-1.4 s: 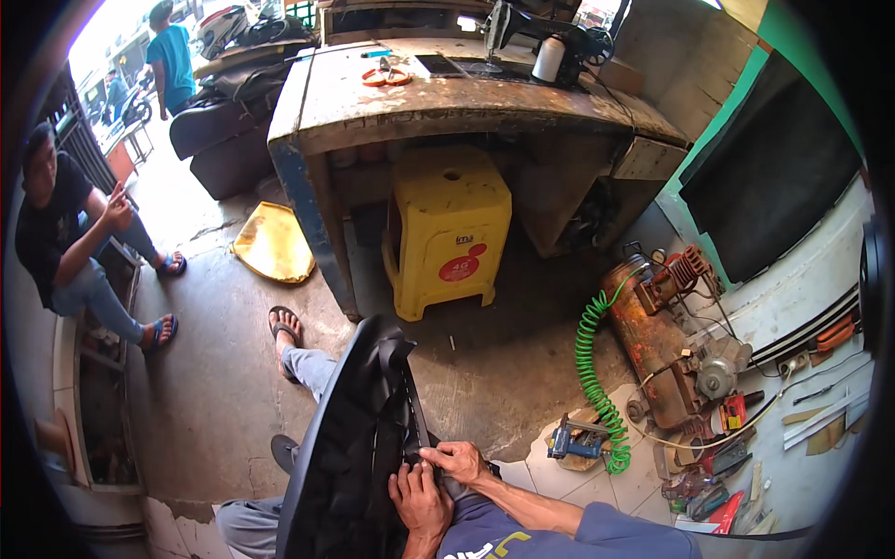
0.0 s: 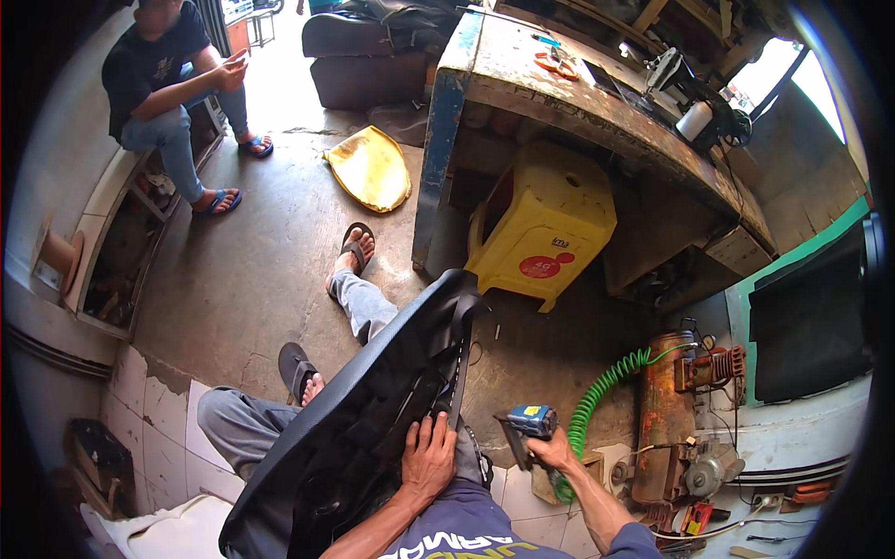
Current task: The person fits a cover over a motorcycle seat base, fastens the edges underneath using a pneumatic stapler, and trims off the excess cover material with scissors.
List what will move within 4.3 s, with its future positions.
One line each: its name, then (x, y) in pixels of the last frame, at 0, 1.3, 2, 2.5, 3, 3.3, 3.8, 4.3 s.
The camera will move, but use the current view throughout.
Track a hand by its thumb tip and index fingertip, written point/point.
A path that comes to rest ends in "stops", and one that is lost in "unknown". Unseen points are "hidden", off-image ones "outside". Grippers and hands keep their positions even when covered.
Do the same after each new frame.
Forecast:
motorcycle seat with black printed cover: (361, 433) (358, 426) (345, 407) (189, 159) (366, 444) (357, 430) (386, 438) (315, 398)
blue pneumatic stapler: (529, 426) (516, 411) (561, 472) (576, 500) (576, 500) (576, 500) (576, 500) hidden
left hand: (450, 445)/(449, 433) (448, 448)/(444, 428) (429, 431)/(426, 397) unknown
right hand: (528, 443)/(527, 434) (523, 427)/(527, 414) (544, 487)/(567, 473) (452, 360)/(414, 375) (530, 361)/(529, 385) (527, 382)/(538, 362) (426, 427)/(449, 388) (578, 306)/(546, 318)

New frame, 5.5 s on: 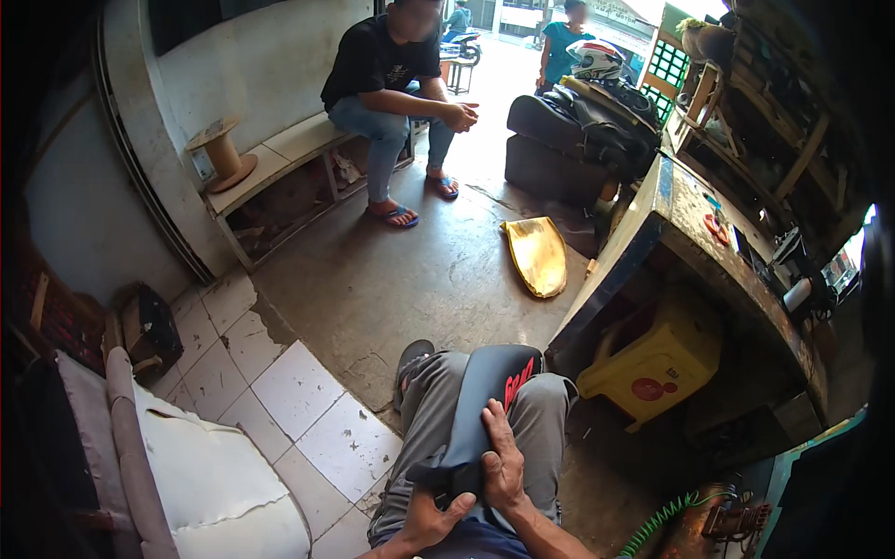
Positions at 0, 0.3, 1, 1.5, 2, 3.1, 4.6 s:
motorcycle seat with black printed cover: (482, 412) (477, 417) (463, 420) (462, 431) (465, 411) (469, 445) (494, 409)
left hand: (472, 495)/(454, 464) (414, 466)/(412, 474) (397, 451)/(413, 443) (388, 446)/(387, 449) (435, 485)/(436, 465) (402, 445)/(438, 446) (428, 461)/(449, 458)
right hand: (490, 454)/(491, 409) (486, 459)/(489, 417) (452, 462)/(456, 413) (397, 465)/(404, 452) (373, 466)/(383, 446) (372, 461)/(374, 454) (431, 447)/(443, 414)

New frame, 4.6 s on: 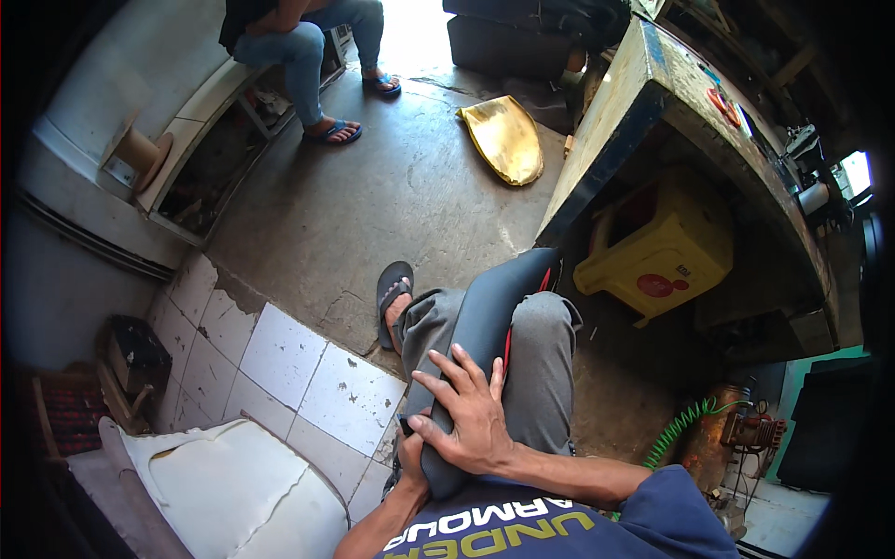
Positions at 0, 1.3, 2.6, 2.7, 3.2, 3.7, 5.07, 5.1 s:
motorcycle seat with black printed cover: (482, 349) (483, 366) (473, 329) (470, 329) (464, 328) stops
blue pneumatic stapler: hidden hidden (599, 487) (603, 482) (576, 456) (557, 454) (594, 447) (593, 446)
left hand: (421, 420)/(443, 411) (470, 424)/(473, 414) (526, 414)/(522, 384) (525, 412)/(519, 385) (536, 414)/(525, 389) (539, 411)/(530, 390) (537, 426)/(534, 391) (536, 429)/(532, 394)
right hand: (413, 423)/(419, 376) (497, 390)/(509, 354) (583, 497)/(613, 489) (592, 488)/(615, 482) (572, 473)/(578, 463) (567, 466)/(575, 457) (584, 464)/(589, 451) (587, 464)/(591, 449)

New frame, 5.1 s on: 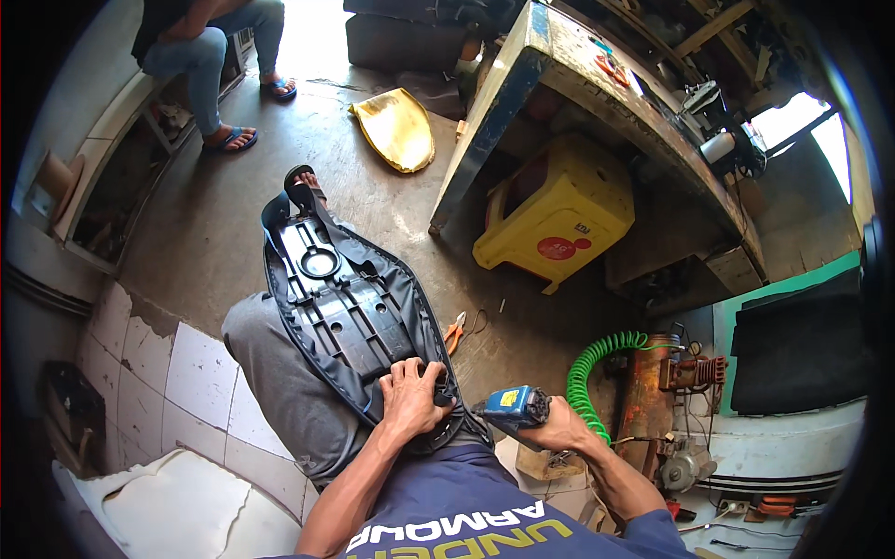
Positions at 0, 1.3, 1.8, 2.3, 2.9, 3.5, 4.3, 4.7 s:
blue pneumatic stapler: (515, 411) (492, 406) (455, 392) (527, 367) (473, 402) (475, 383) (461, 387) (472, 373)
left hand: (453, 406)/(440, 371) (446, 404)/(435, 377) (432, 407)/(430, 379) (433, 411)/(448, 396) (428, 419)/(435, 408) (434, 416)/(435, 407) (438, 418)/(440, 412) (436, 418)/(444, 404)
right hand: (513, 429)/(514, 415) (495, 420)/(495, 406) (477, 400)/(483, 390) (520, 387)/(521, 370) (488, 409)/(483, 398) (494, 399)/(506, 388) (481, 394)/(491, 381) (488, 381)/(492, 371)

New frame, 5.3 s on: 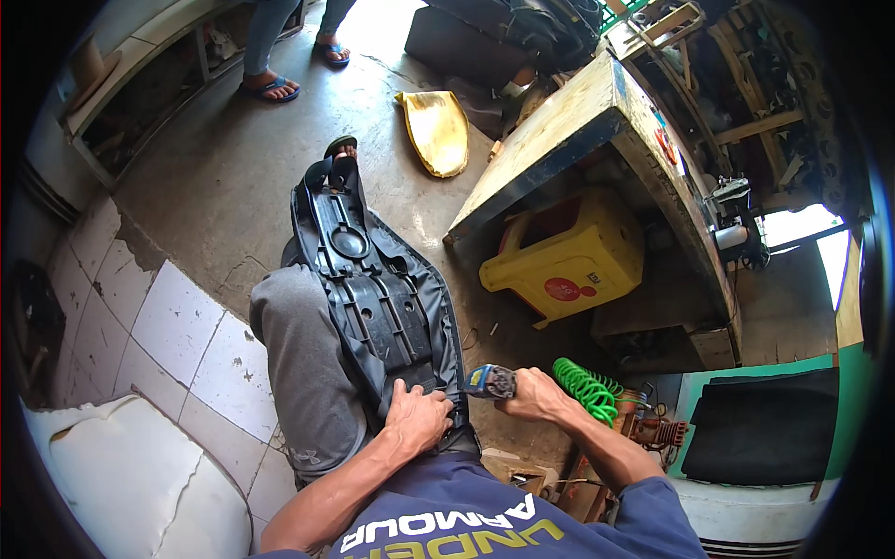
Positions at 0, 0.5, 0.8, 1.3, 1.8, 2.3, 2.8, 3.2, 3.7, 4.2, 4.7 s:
motorcycle seat with black printed cover: (380, 305) (379, 307) (380, 308) (382, 307) (382, 307) (382, 306) (385, 318) (391, 314) (386, 311) (397, 312) (396, 314)
blue pneumatic stapler: (491, 383) (484, 427) (468, 424) (492, 411) (477, 408) (475, 406) (485, 383) (472, 387) stops
left hand: (444, 422)/(443, 412) (445, 414)/(438, 416) (440, 416)/(443, 413) (444, 416)/(444, 405) (445, 419)/(443, 409) (448, 417)/(428, 396) (451, 417)/(439, 391) (449, 399)/(442, 379) (454, 395)/(437, 382) (443, 369)/(432, 378) (458, 417)/(493, 406)
right hand: (505, 403)/(512, 396) (494, 438)/(492, 426) (487, 431)/(491, 423) (506, 427)/(509, 421) (494, 422)/(502, 417) (495, 419)/(501, 412) (469, 396)/(474, 392) (463, 399)/(462, 393) stops

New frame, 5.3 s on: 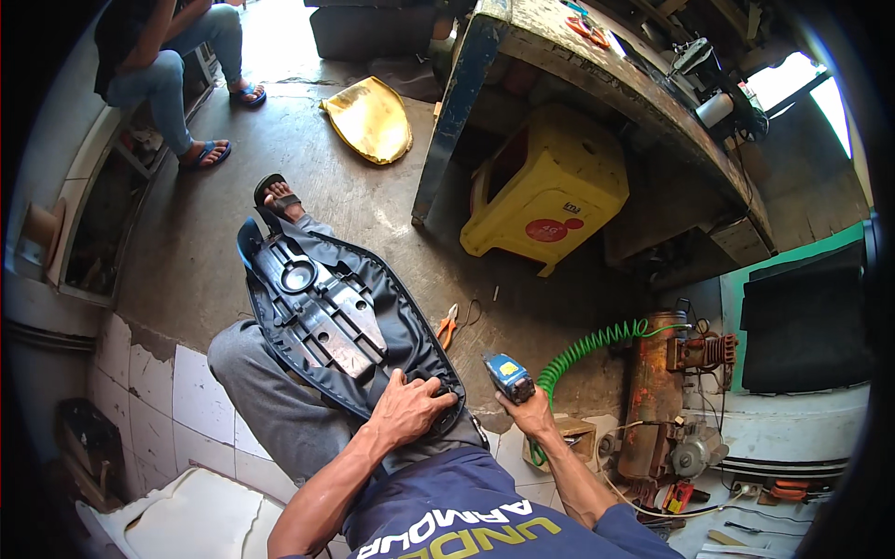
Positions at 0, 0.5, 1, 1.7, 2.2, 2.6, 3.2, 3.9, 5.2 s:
motorcycle seat with black printed cover: (343, 328) (340, 324) (341, 326) (340, 326) (339, 324) (344, 322) (346, 319) (335, 324) (326, 438)
blue pneumatic stapler: (509, 379) (510, 386) (501, 388) (499, 415) (495, 415) (482, 419) (480, 403) (482, 362) (476, 351)
left hand: (441, 407)/(450, 401) (435, 416)/(443, 403) (450, 408)/(446, 399) (438, 418)/(445, 400) (446, 406)/(443, 396) (446, 402)/(444, 394) (448, 400)/(450, 393) (434, 414)/(433, 396) (445, 399)/(458, 387)
right hand: (496, 395)/(507, 390) (500, 405)/(510, 396) (500, 407)/(502, 387) (504, 422)/(502, 403) (503, 426)/(494, 403) (495, 430)/(491, 406) (495, 409)/(483, 389) (464, 389)/(478, 365) (460, 365)/(463, 348)

